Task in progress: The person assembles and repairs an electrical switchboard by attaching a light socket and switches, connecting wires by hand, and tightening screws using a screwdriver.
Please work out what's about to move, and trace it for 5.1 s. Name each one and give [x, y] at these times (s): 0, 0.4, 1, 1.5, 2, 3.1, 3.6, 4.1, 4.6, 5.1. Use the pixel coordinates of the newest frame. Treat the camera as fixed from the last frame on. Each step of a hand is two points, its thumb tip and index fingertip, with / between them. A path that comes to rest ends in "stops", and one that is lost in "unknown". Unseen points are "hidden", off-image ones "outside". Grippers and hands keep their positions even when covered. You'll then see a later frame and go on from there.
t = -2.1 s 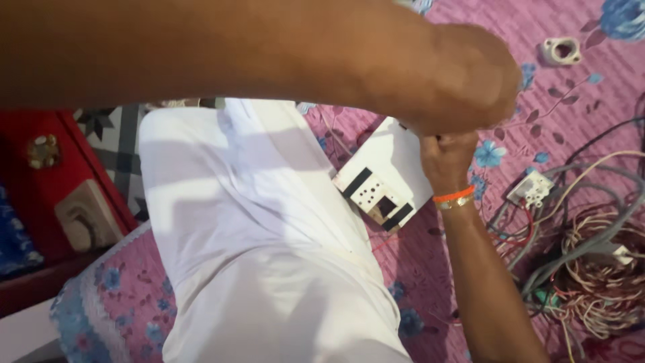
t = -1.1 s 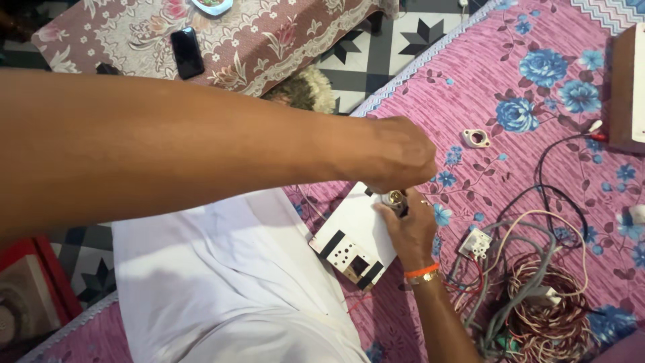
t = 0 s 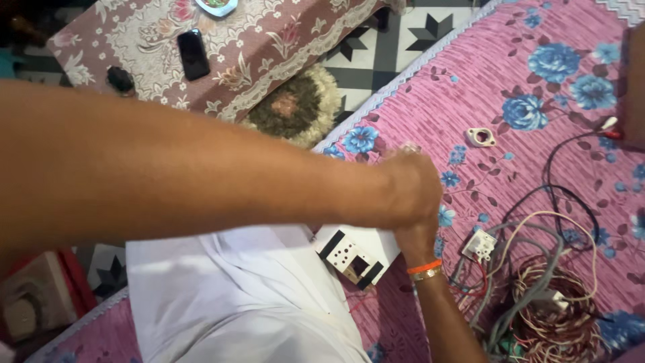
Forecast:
white switchboard with black tape strips: [363, 242] [361, 239] [364, 244] [372, 261] stops
yellow screwdriver: hidden hidden hidden [290, 137] [220, 62] [276, 215] [217, 153] [238, 163] [246, 179] [242, 182]
round shaggy mat: [292, 107] [292, 107] [292, 107] [292, 107] [292, 107] [292, 107] [292, 107] [292, 107] [292, 107] [264, 112]
left hand: [411, 213]/[406, 206] [397, 213]/[398, 204] [388, 185]/[391, 183] [263, 158]/[263, 147] [204, 81]/[196, 81] [249, 222]/[253, 223] [212, 153]/[212, 154] [243, 169]/[232, 163] [252, 184]/[238, 183] [249, 186]/[247, 189]
right hand: [382, 202]/[392, 190] [383, 200]/[396, 190] [381, 195]/[399, 176] [410, 265]/[417, 253] [433, 308]/[429, 307] [294, 236]/[317, 245] [276, 194]/[298, 201] [308, 202]/[325, 217] [309, 179]/[323, 173] [284, 173]/[287, 178]

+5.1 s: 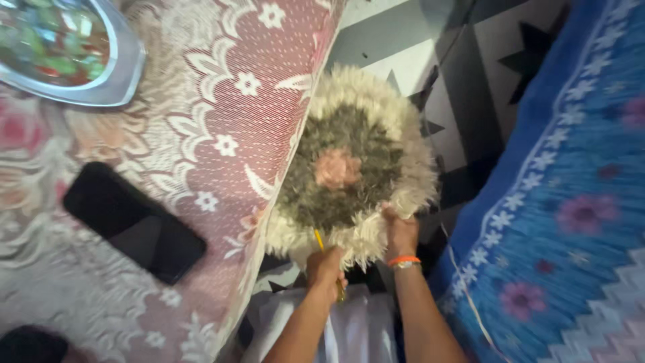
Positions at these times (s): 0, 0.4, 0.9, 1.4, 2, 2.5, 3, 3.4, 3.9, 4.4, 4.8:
yellow screwdriver: [322, 247] [322, 301] outside outside hidden hidden outside outside [462, 343] [367, 326] [360, 311]
round shaggy mat: [345, 169] [437, 240] [416, 338] outside outside outside outside outside [401, 325] [335, 254] [347, 228]
left hand: [340, 249]/[339, 254] [352, 310]/[345, 312] outside outside outside outside outside outside outside/[421, 357] [342, 337]/[347, 332] [344, 326]/[338, 325]
right hand: [383, 204]/[386, 206] [420, 272]/[426, 281] [411, 330]/[424, 316] outside outside outside outside/[448, 338] outside outside outside outside

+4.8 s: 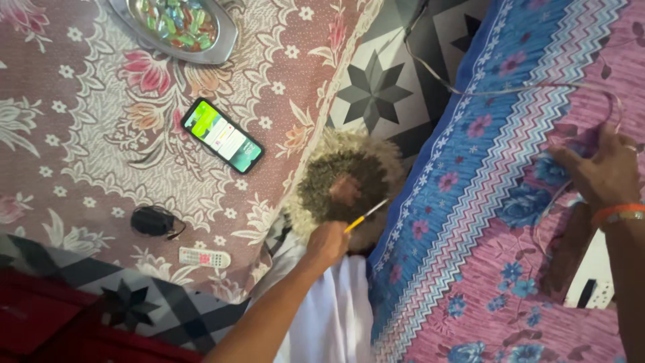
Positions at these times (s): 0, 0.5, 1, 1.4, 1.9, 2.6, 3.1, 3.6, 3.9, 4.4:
white switchboard with black tape strips: [590, 264] [590, 264] [590, 264] [590, 264] [590, 264] outside outside outside outside outside
yellow screwdriver: [357, 222] [295, 264] [326, 181] [363, 82] [439, 196] [590, 263] outside outside outside [576, 277]
left hand: [346, 231]/[342, 234] [303, 271]/[301, 280] unknown
right hand: [552, 154]/[595, 148] [505, 135]/[535, 111] [525, 135]/[622, 103] [511, 143]/[579, 114] [636, 151]/[633, 121] outside [612, 355]/[638, 331] outside [583, 309]/[600, 269] outside

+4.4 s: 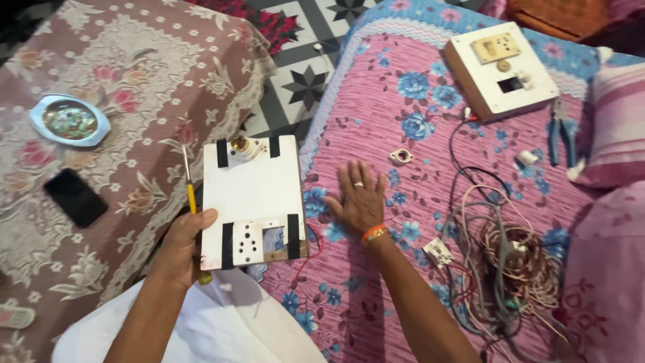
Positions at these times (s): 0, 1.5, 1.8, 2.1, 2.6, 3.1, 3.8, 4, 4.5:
white switchboard with black tape strips: [253, 202] [346, 268] [343, 270] [344, 270] [362, 266] [381, 257] [369, 264] [372, 267] [373, 287]
yellow screwdriver: [192, 202] [299, 253] [298, 252] [298, 252] [318, 250] [305, 257] [315, 263] [330, 245] [354, 248]
tangled bundle of wires: [504, 264] [488, 260] [510, 227] [507, 226] [517, 226] stops
left hand: [210, 215]/[225, 216] [321, 267]/[310, 267] [318, 269]/[309, 268] [317, 269]/[311, 268] [335, 270]/[326, 265] [318, 274]/[315, 266] [331, 280]/[320, 264] [350, 263]/[335, 247] [371, 262]/[359, 251]
right hand: [324, 202]/[341, 170] [482, 277]/[503, 263] [527, 241]/[546, 232] [512, 245]/[542, 212] outside/[384, 336] [432, 275]/[442, 262] [406, 244]/[411, 231] [407, 249]/[413, 230] [422, 245]/[383, 252]

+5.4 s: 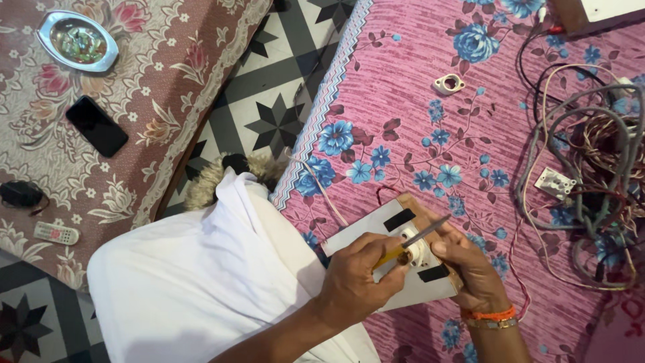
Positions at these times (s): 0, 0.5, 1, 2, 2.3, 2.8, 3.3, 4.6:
white switchboard with black tape strips: [395, 247] [391, 256] [385, 258] [383, 261] [378, 267] [368, 278] [359, 292] [348, 299]
yellow screwdriver: [395, 252] [396, 251] [338, 292] [332, 299] [334, 299] [311, 319] [285, 329] [281, 339]
left hand: [404, 271]/[400, 244] [398, 273]/[393, 238] [322, 333]/[331, 300] [301, 341]/[316, 309] [291, 352]/[309, 312] [255, 357]/[281, 339] outside/[249, 334] outside/[256, 357]
right hand: [438, 244]/[418, 209] [432, 244]/[414, 209] [429, 248]/[413, 210] [424, 257]/[412, 215] [418, 256]/[407, 217] [389, 250]/[381, 221] [366, 271]/[365, 230] [348, 316]/[362, 236]

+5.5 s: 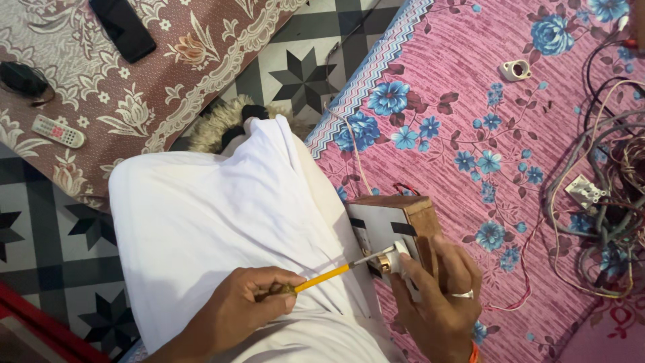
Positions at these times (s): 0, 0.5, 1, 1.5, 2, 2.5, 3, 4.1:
left hand: [292, 302]/[305, 287] [294, 308]/[306, 291] [297, 307]/[310, 288] [295, 310]/[305, 289] [294, 315]/[302, 290] [296, 316]/[306, 289] [288, 311]/[303, 281] [295, 309]/[307, 274]
right hand: [388, 276]/[404, 258] [407, 269]/[404, 263] [407, 265]/[407, 264] [407, 266]/[407, 264] [405, 266]/[406, 265] [410, 265]/[416, 257] [421, 246]/[428, 219] [422, 233]/[410, 228]

